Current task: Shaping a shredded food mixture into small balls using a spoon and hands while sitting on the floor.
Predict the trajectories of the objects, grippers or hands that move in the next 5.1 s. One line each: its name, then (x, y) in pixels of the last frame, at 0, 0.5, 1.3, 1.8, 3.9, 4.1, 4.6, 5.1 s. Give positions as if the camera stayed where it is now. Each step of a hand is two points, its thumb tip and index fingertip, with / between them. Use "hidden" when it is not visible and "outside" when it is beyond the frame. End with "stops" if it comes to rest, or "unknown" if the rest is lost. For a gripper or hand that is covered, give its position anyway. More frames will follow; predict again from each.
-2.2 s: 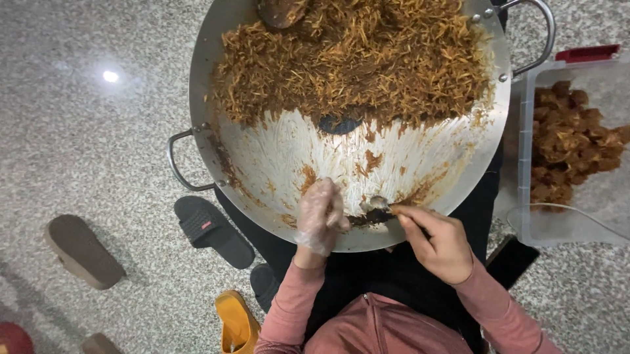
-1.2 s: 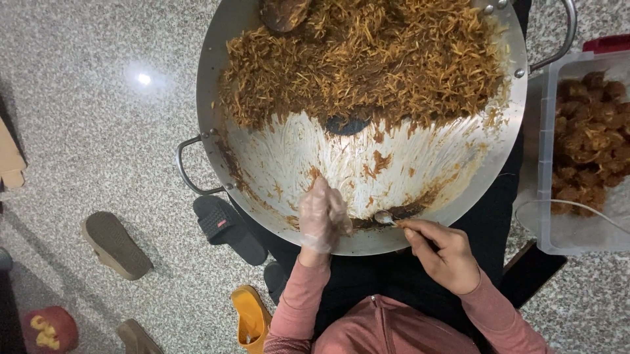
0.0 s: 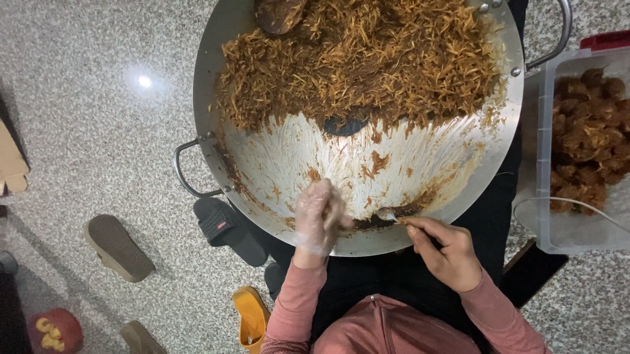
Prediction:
small metal spoon: (398, 219) (404, 217) (432, 166) (435, 156) hidden hidden hidden hidden
brown shredded food ball: (331, 200) (334, 202) (337, 192) (363, 175) hidden hidden hidden hidden
left hand: (322, 186)/(329, 208) (320, 189)/(336, 179) (300, 172)/(341, 185) (343, 172)/(360, 162) (522, 334)/(509, 320) (435, 264)/(432, 257) (311, 206)/(316, 201) (308, 204)/(314, 201)
right hand: (411, 233)/(405, 221) (416, 233)/(408, 219) (446, 179)/(435, 172) (447, 169)/(438, 161) outside (435, 46)/(444, 51) (402, 122)/(404, 126) (403, 140)/(406, 140)

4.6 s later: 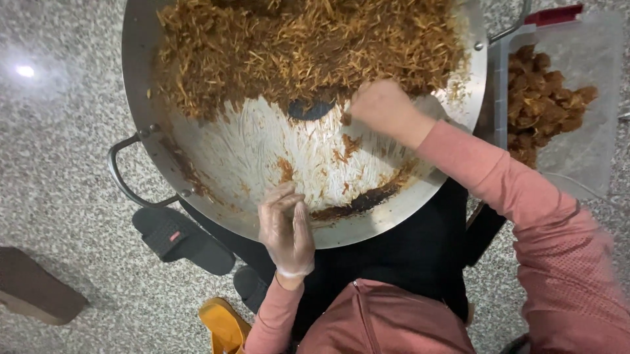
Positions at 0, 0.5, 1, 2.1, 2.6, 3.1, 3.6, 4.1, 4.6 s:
small metal spoon: hidden hidden (361, 144) (349, 196) (389, 206) (406, 199) (403, 201) stops
brown shredded food ball: (346, 118) (347, 119) (344, 149) (331, 201) (325, 216) (333, 195) (325, 204) (315, 212) (318, 204)
left hand: (300, 201)/(304, 195) (298, 200)/(302, 195) (298, 200)/(302, 197) (342, 206)/(331, 182) (322, 203)/(329, 195) (322, 194)/(334, 179) (313, 187)/(318, 223) (296, 184)/(328, 196) (303, 190)/(323, 190)
right hand: (370, 103)/(372, 107) (373, 121)/(374, 121) (379, 150)/(379, 147) (354, 200)/(348, 204) (409, 223)/(395, 204) (419, 215)/(412, 197) (417, 216)/(411, 201) stops

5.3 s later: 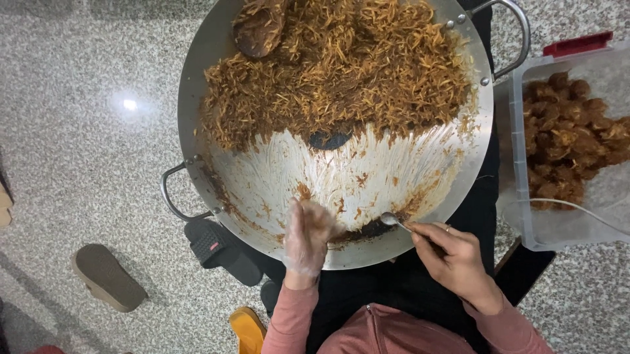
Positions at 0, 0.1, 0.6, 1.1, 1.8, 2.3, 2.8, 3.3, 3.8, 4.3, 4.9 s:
small metal spoon: (403, 225) (402, 224) (416, 223) (411, 199) (374, 172) (358, 160) (348, 224) (315, 206) (340, 223) (372, 233) (378, 234)
brown shredded food ball: (316, 218) (328, 209) hidden hidden hidden hidden hidden hidden hidden hidden hidden
brown shredded food ball: hidden hidden hidden hidden (359, 154) (346, 165) (335, 233) (303, 208) (326, 226) hidden hidden
left hand: (296, 205)/(320, 217) (309, 207)/(331, 195) (430, 190)/(425, 153) (326, 198)/(319, 175) (291, 213)/(291, 196) (292, 213)/(289, 195) (269, 214)/(262, 193) (260, 218)/(252, 196) (332, 225)/(336, 210) (287, 202)/(296, 240) (297, 196)/(308, 233)
right hand: (415, 239)/(408, 223) (415, 238)/(409, 223) (426, 231)/(420, 226) (418, 205)/(418, 208) (373, 160)/(378, 161) (370, 161)/(372, 157) (352, 223)/(349, 223) (328, 214)/(328, 209) (348, 231)/(340, 233) (386, 243)/(376, 235) (389, 244)/(384, 235)

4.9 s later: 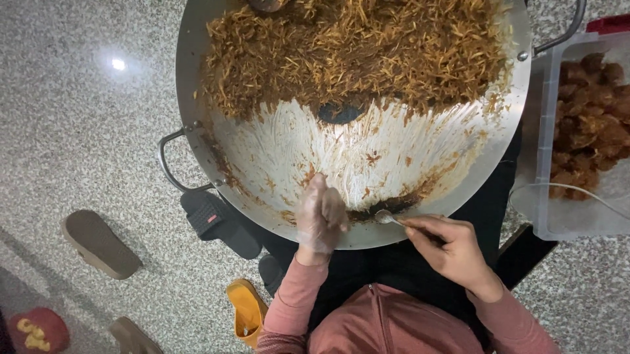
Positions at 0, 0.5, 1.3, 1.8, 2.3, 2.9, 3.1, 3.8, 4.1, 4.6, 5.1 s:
small metal spoon: (397, 220) (398, 221) (396, 221) (405, 218) (455, 162) (433, 182) (425, 189) (399, 213) (406, 217) stops
brown shredded food ball: hidden hidden hidden hidden hidden (414, 105) (411, 120) hidden hidden hidden hidden
left hand: (313, 177)/(323, 217) (308, 173)/(325, 205) (314, 180)/(326, 212) (421, 176)/(422, 153) (374, 163)/(387, 130) (316, 197)/(319, 171) (314, 195)/(318, 172) (338, 189)/(343, 181) (300, 179)/(322, 204) (314, 180)/(332, 167) (314, 177)/(326, 218)
right hand: (409, 232)/(403, 222) (409, 230)/(404, 222) (406, 230)/(400, 222) (418, 228)/(408, 220) (449, 181)/(449, 175) (431, 119)/(426, 111) (430, 142)/(432, 141) (410, 228)/(400, 218) (419, 230)/(409, 219) stops

